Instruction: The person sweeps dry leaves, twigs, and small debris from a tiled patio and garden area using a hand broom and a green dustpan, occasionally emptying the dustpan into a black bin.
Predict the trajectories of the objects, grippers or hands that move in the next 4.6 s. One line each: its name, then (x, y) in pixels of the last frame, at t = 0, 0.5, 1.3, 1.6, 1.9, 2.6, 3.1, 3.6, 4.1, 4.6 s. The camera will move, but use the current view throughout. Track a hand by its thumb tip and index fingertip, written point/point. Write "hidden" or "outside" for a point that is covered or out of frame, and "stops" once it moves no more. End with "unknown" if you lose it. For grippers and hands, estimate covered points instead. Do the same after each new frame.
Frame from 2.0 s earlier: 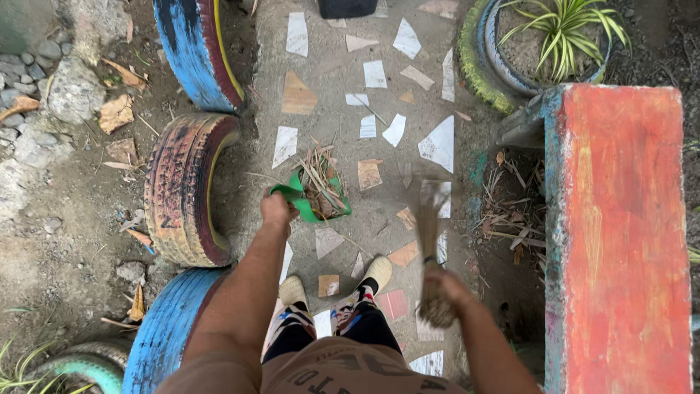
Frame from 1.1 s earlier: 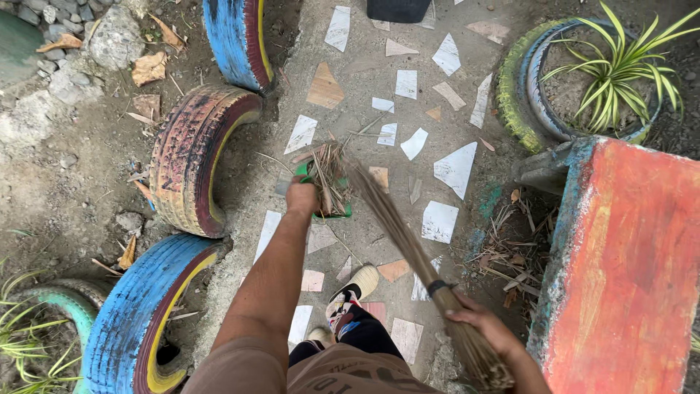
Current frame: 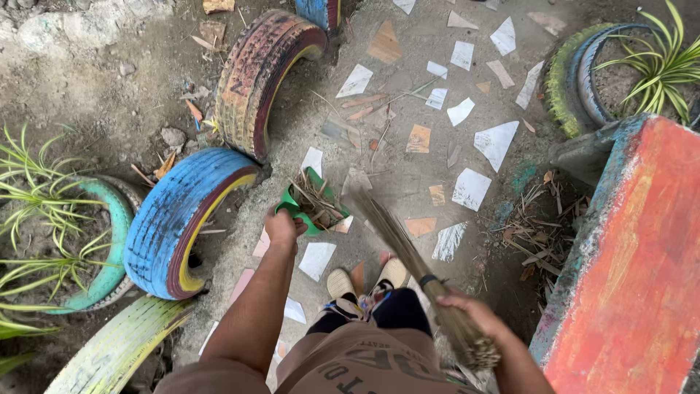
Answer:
green long-handled dustpan: (306, 206) (318, 187) (346, 129) (348, 130) (340, 132) (365, 46) outside outside outside outside
stick hand broom: (421, 274) (417, 222) (444, 142) (486, 137) (420, 120) (446, 100) outside outside outside outside
left hand: (285, 211)/(284, 201) (298, 191)/(290, 185) (332, 132)/(321, 128) (333, 132)/(324, 128) (327, 138)/(321, 131) (340, 45)/(336, 32) outside outside outside outside
right hand: (438, 298)/(440, 284) (427, 253)/(428, 245) (448, 169)/(449, 156) (515, 159)/(513, 148) (426, 143)/(426, 134) (477, 144)/(477, 121) outside outside outside outside

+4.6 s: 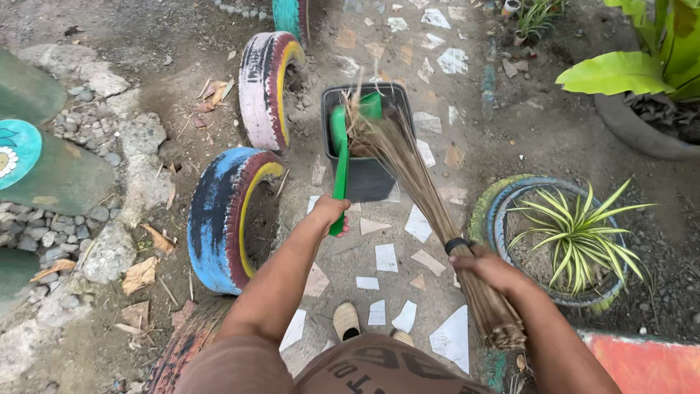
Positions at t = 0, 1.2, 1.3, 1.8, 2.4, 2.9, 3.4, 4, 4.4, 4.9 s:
green long-handled dustpan: (345, 131) (363, 82) (362, 79) (359, 88) (376, 80) (422, 88) (425, 146) (405, 278) (336, 353) (328, 371)
stick hand broom: (437, 219) (461, 215) (447, 227) (450, 213) (455, 239) (445, 253) (499, 307) outside outside outside
left hand: (350, 207)/(345, 211) (342, 197)/(320, 180) (340, 200)/(317, 179) (333, 208)/(311, 180) (336, 201)/(319, 177) (360, 188)/(350, 164) (380, 233)/(366, 201) (359, 391)/(347, 368) (333, 392)/outside outside
right hand: (456, 258)/(457, 257) (484, 268)/(489, 239) (470, 276)/(474, 242) (457, 247)/(468, 224) (458, 280)/(474, 255) (450, 288)/(463, 269) (504, 349)/(511, 345) outside outside outside

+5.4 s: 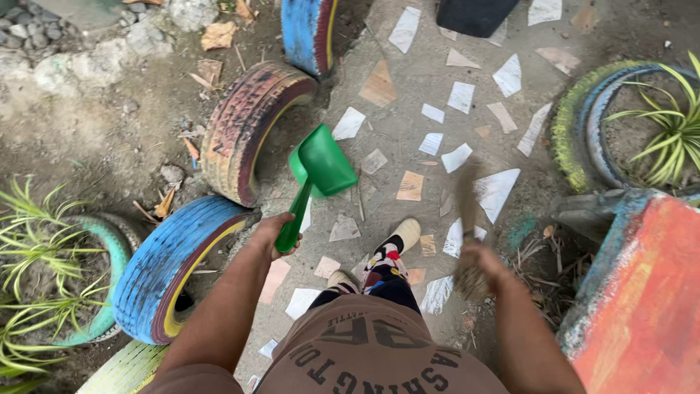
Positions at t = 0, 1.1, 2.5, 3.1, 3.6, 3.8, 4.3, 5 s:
green long-handled dustpan: (318, 167) (282, 249) (207, 371) (198, 372) (203, 369) (198, 370) (206, 367) (213, 337)
stick hand broom: (469, 228) (443, 275) (351, 382) outside (294, 359) outside (280, 356) (361, 236)
left hand: (293, 217)/(299, 227) (266, 290)/(278, 296) (230, 391)/(238, 390) (215, 388)/(224, 386) (216, 387)/(225, 387) (216, 388)/(224, 387) (219, 389)/(227, 388) outside
right hand: (465, 252)/(468, 253) (468, 325)/(466, 292) outside/(388, 368) outside outside/(325, 379) outside outside/(310, 371) (358, 255)/(372, 259)

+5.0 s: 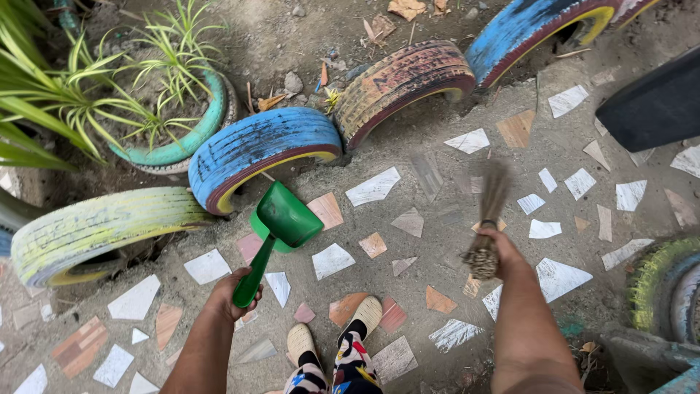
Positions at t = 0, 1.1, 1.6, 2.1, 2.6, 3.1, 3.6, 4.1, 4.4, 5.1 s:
green long-handled dustpan: (282, 221) (404, 234) (416, 265) (459, 239) (484, 232) (527, 273) (578, 336) (581, 339) (582, 342) (593, 343)
stick hand broom: (489, 217) outside (334, 342) (364, 393) (397, 382) (412, 372) outside outside outside (506, 384)
left hand: (247, 267)/(256, 275) (330, 235)/(326, 238) (375, 265)/(372, 264) (431, 230)/(426, 229) (473, 220)/(482, 216) (511, 257)/(523, 255) (553, 297)/(558, 304) (562, 300)/(563, 306) (576, 282)/(576, 291) (603, 281)/(601, 286)
right hand: (480, 229)/(478, 244) outside (298, 365)/(298, 358) (341, 376)/(326, 370) (364, 389)/outside (377, 382)/(390, 386) outside outside outside (460, 375)/outside

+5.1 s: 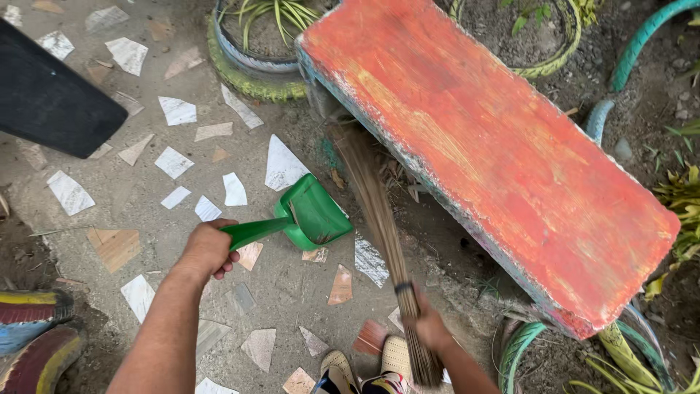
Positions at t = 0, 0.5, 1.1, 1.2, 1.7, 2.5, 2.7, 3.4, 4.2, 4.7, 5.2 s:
green long-handled dustpan: (308, 216) (304, 216) (249, 294) (244, 302) (262, 283) (276, 269) (267, 263) (261, 256) (236, 286) (188, 337) (175, 358)
stick hand broom: (394, 257) (410, 272) (445, 357) (467, 360) (455, 358) (436, 259) (386, 269) (371, 227) (368, 293) (386, 374) outside
left hand: (223, 237)/(238, 224) (248, 257)/(261, 234) (217, 359)/(232, 340) (216, 355)/(230, 343) (247, 324)/(256, 319) (203, 323)/(218, 302) (214, 326)/(222, 303) (221, 329)/(231, 307) (221, 321)/(232, 317) (115, 393)/(141, 362) outside/(156, 380)
right hand: (399, 320)/(416, 279) (410, 323)/(424, 298) outside/(486, 389) outside/(498, 389) outside/(493, 355) (442, 314)/(447, 293) (405, 317)/(414, 298) (391, 262)/(398, 256) (392, 357)/(401, 338) outside outside

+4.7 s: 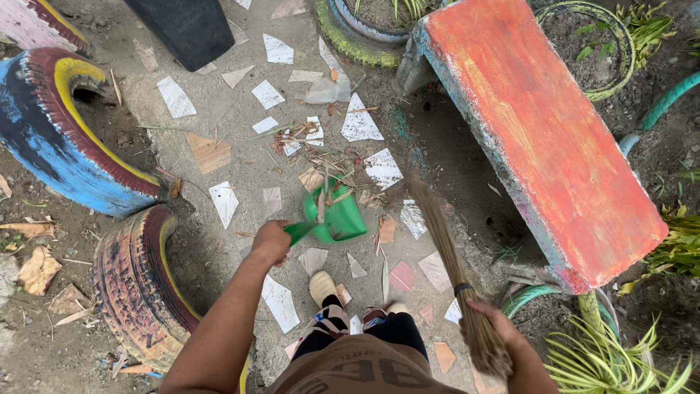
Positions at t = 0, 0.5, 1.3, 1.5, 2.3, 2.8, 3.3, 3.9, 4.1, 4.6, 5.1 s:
green long-handled dustpan: (330, 214) (317, 227) (313, 278) (302, 286) (282, 285) (282, 286) (288, 289) (292, 257) (296, 256) (300, 247) (304, 240)
stick hand broom: (455, 271) (453, 281) (432, 321) (457, 329) outside (428, 378) (401, 371) (409, 345) (458, 296) (441, 308) (413, 307)
left hand: (282, 237)/(293, 224) (296, 247)/(298, 240) (292, 302)/(294, 296) (282, 308)/(283, 306) (285, 300)/(286, 302) (291, 301)/(293, 303) (273, 282)/(274, 288) (287, 272)/(293, 275) (284, 271)/(289, 272) (293, 262)/(299, 266) (297, 257)/(304, 260)
right hand: (463, 297)/(457, 307) (467, 309)/(462, 315) (448, 352)/(442, 356) (472, 368)/(469, 360) outside outside outside (438, 386)/(437, 366) (464, 325)/(470, 319) (470, 341)/(467, 314) (432, 340)/(432, 315)

